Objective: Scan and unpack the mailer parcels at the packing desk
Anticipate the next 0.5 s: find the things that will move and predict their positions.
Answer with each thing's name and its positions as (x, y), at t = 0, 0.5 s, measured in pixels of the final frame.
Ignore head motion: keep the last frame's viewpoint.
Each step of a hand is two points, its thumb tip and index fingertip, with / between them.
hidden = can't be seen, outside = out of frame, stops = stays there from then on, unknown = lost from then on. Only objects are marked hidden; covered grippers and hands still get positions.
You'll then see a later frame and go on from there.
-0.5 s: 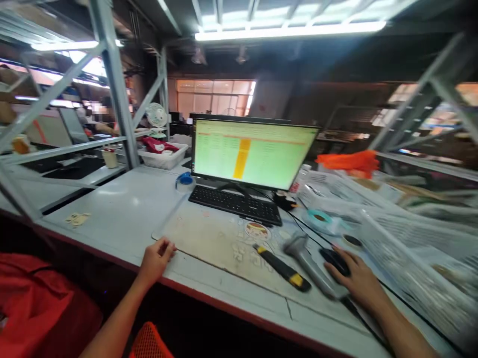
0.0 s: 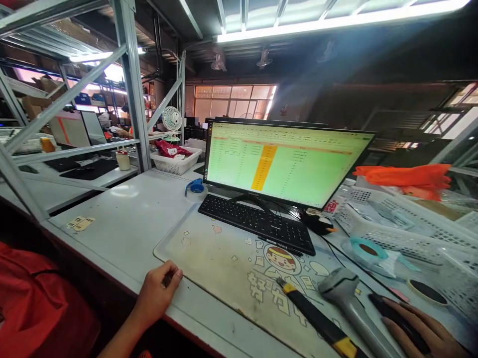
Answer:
black computer mouse: (404, 325) (396, 319)

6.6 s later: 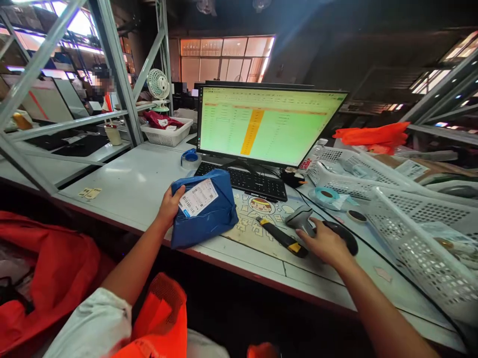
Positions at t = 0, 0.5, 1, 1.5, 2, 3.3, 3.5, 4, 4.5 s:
grey barcode scanner: (303, 222) (286, 238) (290, 210) hidden hidden (307, 232) stops
black and yellow utility knife: (282, 237) (282, 237) (282, 237) (282, 237) (282, 237) (211, 212) (264, 225) (273, 236) (273, 236)
blue plastic mailer bag: (203, 207) (215, 207) (206, 215) (198, 220) (197, 220) (190, 219) (194, 219) (196, 223) (191, 251)
flat glossy tan packet: hidden hidden hidden hidden hidden hidden hidden (198, 217) (186, 236)
left hand: (186, 186)/(185, 188) (202, 186)/(202, 194) (184, 193)/(186, 201) (178, 198)/(177, 208) (178, 198)/(177, 208) (202, 255)/(214, 245) (205, 264)/(213, 247) (200, 225)/(198, 225) (170, 276)/(167, 289)
right hand: (298, 228)/(309, 220) (284, 254)/(282, 249) (287, 221)/(291, 222) (284, 195)/(284, 189) (262, 191)/(260, 185) (215, 215)/(209, 214) (265, 227)/(260, 222) (221, 206)/(219, 200) (180, 211)/(179, 202)

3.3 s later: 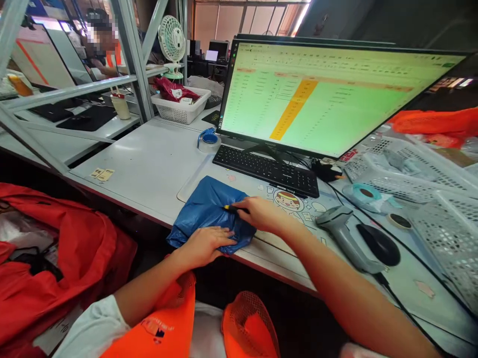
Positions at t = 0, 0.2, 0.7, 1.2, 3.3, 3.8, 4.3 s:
grey barcode scanner: (345, 237) (345, 237) (345, 237) (345, 237) (345, 237) (399, 239) (411, 219)
black and yellow utility knife: (238, 208) (297, 226) (316, 246) stops
blue plastic mailer bag: (211, 213) (216, 213) (218, 218) (213, 248) hidden hidden hidden
flat glossy tan packet: hidden hidden (221, 211) (205, 229) (244, 234) (243, 233) (244, 237)
left hand: (225, 253)/(239, 243) (229, 264)/(238, 246) (224, 221)/(220, 220) (193, 275)/(190, 286) (217, 204)/(221, 209) (222, 216)/(221, 215) (221, 216)/(220, 215)
right hand: (241, 212)/(232, 208) (297, 228)/(289, 219) (249, 202)/(246, 194) (199, 202)/(197, 191) (404, 269)/(406, 260) (332, 229)/(339, 232) (314, 213)/(316, 212)

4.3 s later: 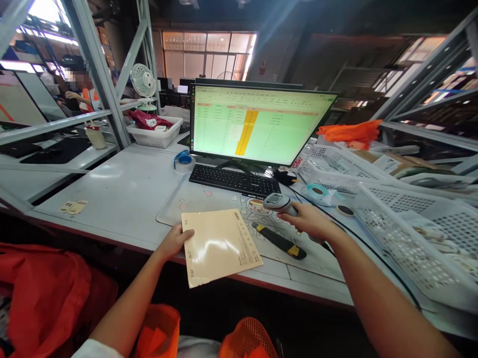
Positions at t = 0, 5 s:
grey barcode scanner: (279, 204) (302, 224)
left hand: (197, 229)/(198, 229) outside

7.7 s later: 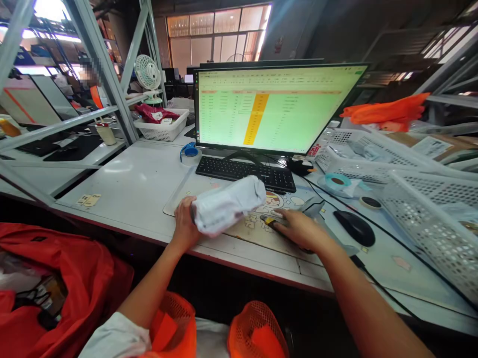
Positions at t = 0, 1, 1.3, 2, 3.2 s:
black and yellow utility knife: (282, 229) (279, 224) (297, 224) (295, 232) (295, 232)
pale grey plastic mailer bag: hidden (223, 217) (229, 214) (224, 227) (215, 277)
right hand: (274, 220)/(274, 210) (283, 219)/(279, 219) (307, 236)/(300, 226) (215, 190)/(214, 180) (228, 278)/(234, 294)

